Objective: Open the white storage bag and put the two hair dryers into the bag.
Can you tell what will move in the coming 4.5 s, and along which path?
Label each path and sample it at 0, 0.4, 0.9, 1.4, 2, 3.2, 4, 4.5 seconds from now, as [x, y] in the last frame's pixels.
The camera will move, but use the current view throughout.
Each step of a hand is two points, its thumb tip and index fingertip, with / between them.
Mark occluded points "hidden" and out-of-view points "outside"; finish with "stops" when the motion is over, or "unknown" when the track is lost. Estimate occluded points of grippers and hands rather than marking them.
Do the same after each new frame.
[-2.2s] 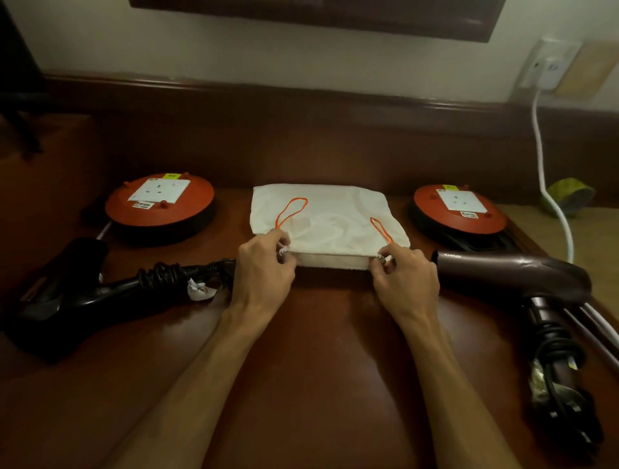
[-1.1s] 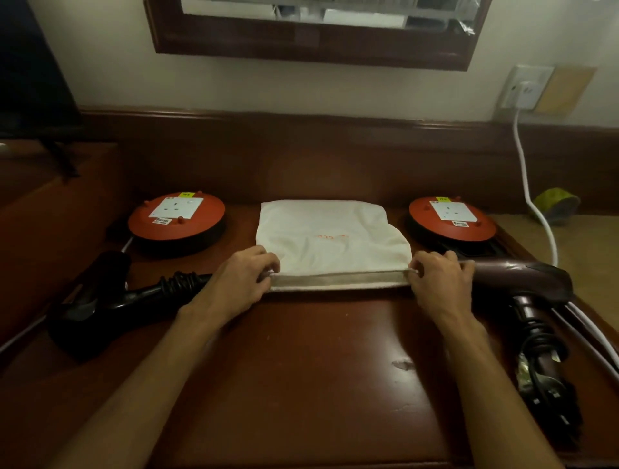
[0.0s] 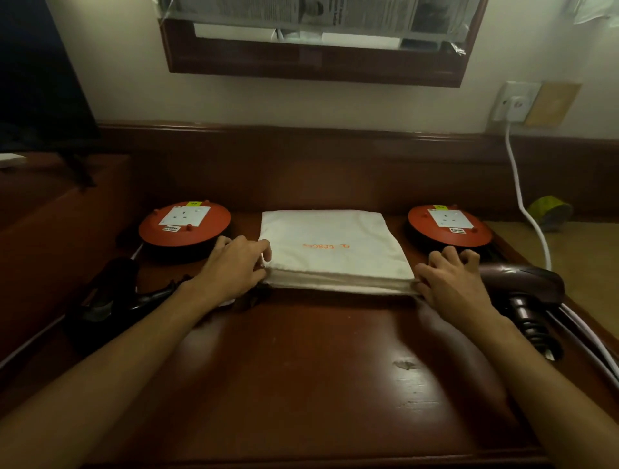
white drawstring storage bag: [332, 250] [332, 257] [336, 256] [335, 253] [324, 252] [346, 268] [342, 266] [336, 262]
metallic purple hair dryer: [517, 302] [517, 302] [517, 302] [518, 303] [425, 327] [398, 288] [386, 285] [384, 268]
left hand: [268, 269]/[267, 257] [301, 285]/[294, 276] [346, 295]/[343, 277] [373, 289]/[361, 288] [382, 258]/[376, 258] [398, 253]/[392, 251] [396, 260]/[390, 256] [392, 249]/[387, 246]
right hand: [421, 295]/[426, 288] [392, 304]/[393, 296] [498, 308]/[530, 294] [499, 331]/[518, 307] [447, 387]/[441, 328] [404, 322]/[416, 282] [380, 319]/[392, 274] [374, 282]/[382, 258]

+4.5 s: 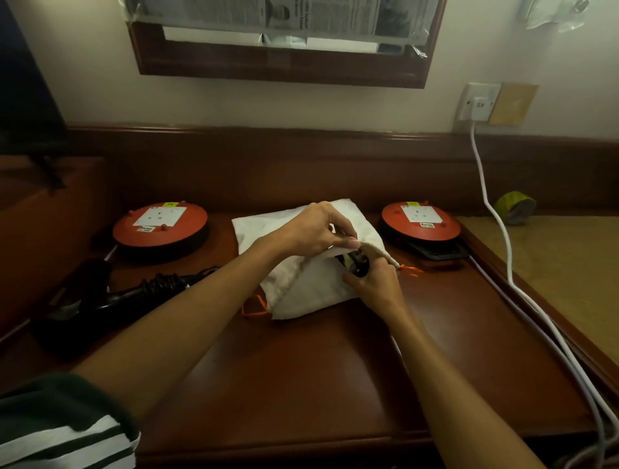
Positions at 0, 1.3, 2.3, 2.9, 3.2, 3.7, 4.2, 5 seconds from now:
white drawstring storage bag: [306, 257] [316, 252] [310, 248] [321, 249] [321, 249] [321, 249] [321, 249] [313, 242]
black hair dryer: [111, 308] [111, 308] [111, 308] [112, 307] [113, 309] [175, 288] [331, 290] [359, 305]
left hand: [358, 243]/[354, 241] [312, 245]/[307, 233] [298, 265]/[295, 241] [86, 287]/[52, 280] [99, 287]/[68, 271] [167, 259]/[152, 234] [329, 266]/[312, 237] [299, 276]/[298, 273]
right hand: [345, 276]/[352, 253] [385, 239]/[388, 241] [346, 258]/[355, 252] [159, 300]/[175, 267] [161, 320]/[184, 285] [234, 323]/[224, 271] [370, 334]/[365, 290] [409, 369]/[396, 310]

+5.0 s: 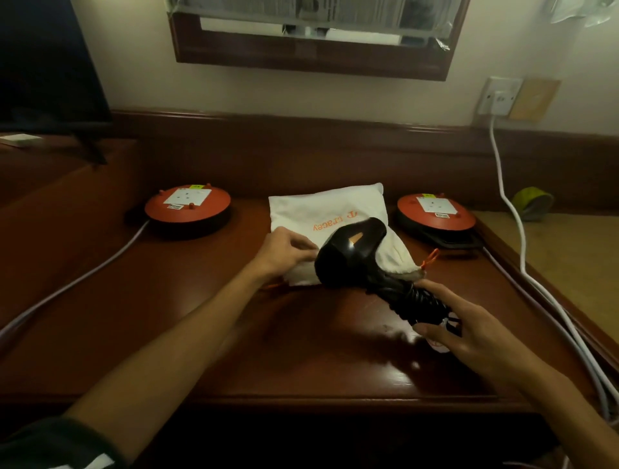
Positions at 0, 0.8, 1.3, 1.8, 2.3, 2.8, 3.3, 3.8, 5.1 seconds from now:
white drawstring storage bag: [331, 224] [340, 223] [334, 224] [340, 227] [335, 225] [337, 223] [330, 222] [332, 224] [322, 185]
black hair dryer: [375, 277] [348, 266] [340, 252] [333, 261] [313, 258] [315, 260] [315, 261] [308, 262] hidden
left hand: [317, 255]/[316, 252] [317, 230]/[317, 226] [305, 238]/[305, 235] [326, 235]/[326, 237] [319, 236]/[321, 237] [313, 241]/[315, 243] [308, 258]/[299, 240] [281, 263]/[281, 272] [174, 61]/[144, 70]
right hand: [421, 335]/[410, 283] [379, 297]/[376, 265] [360, 273]/[368, 250] [346, 289]/[354, 262] [316, 247]/[319, 254] [310, 272]/[314, 252] [317, 264]/[331, 271] [408, 253]/[417, 271] [504, 43]/[511, 50]

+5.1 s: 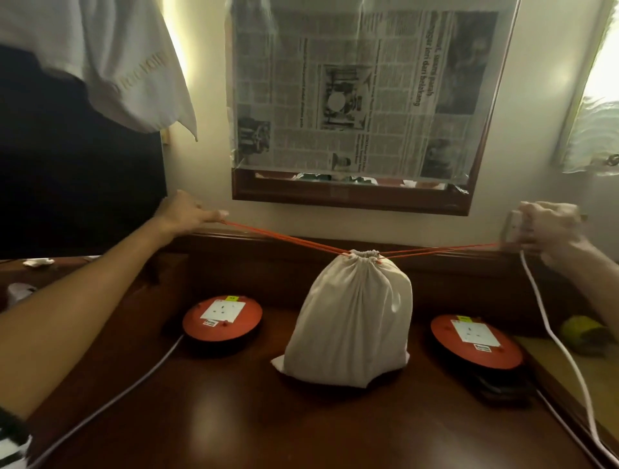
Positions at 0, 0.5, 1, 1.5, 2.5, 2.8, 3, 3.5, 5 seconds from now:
white drawstring storage bag: [353, 321] [349, 326] [347, 325] [348, 326] [352, 331] [349, 333] [346, 336] [344, 346] [340, 347]
left hand: [232, 216]/[208, 226] [287, 252]/[266, 224] [345, 274]/[340, 265] [333, 261]/[326, 262] [347, 272]/[338, 274] [335, 265]/[322, 291] [319, 271]/[303, 299] [310, 296]/[295, 315] [330, 348]/[326, 325]
right hand: [521, 207]/[529, 218] [354, 279]/[374, 288] [371, 274]/[376, 273] [381, 273]/[390, 278] [393, 254]/[394, 266] [397, 267]/[404, 283] [410, 282]/[422, 302] [411, 307]/[419, 325] [344, 354]/[351, 325]

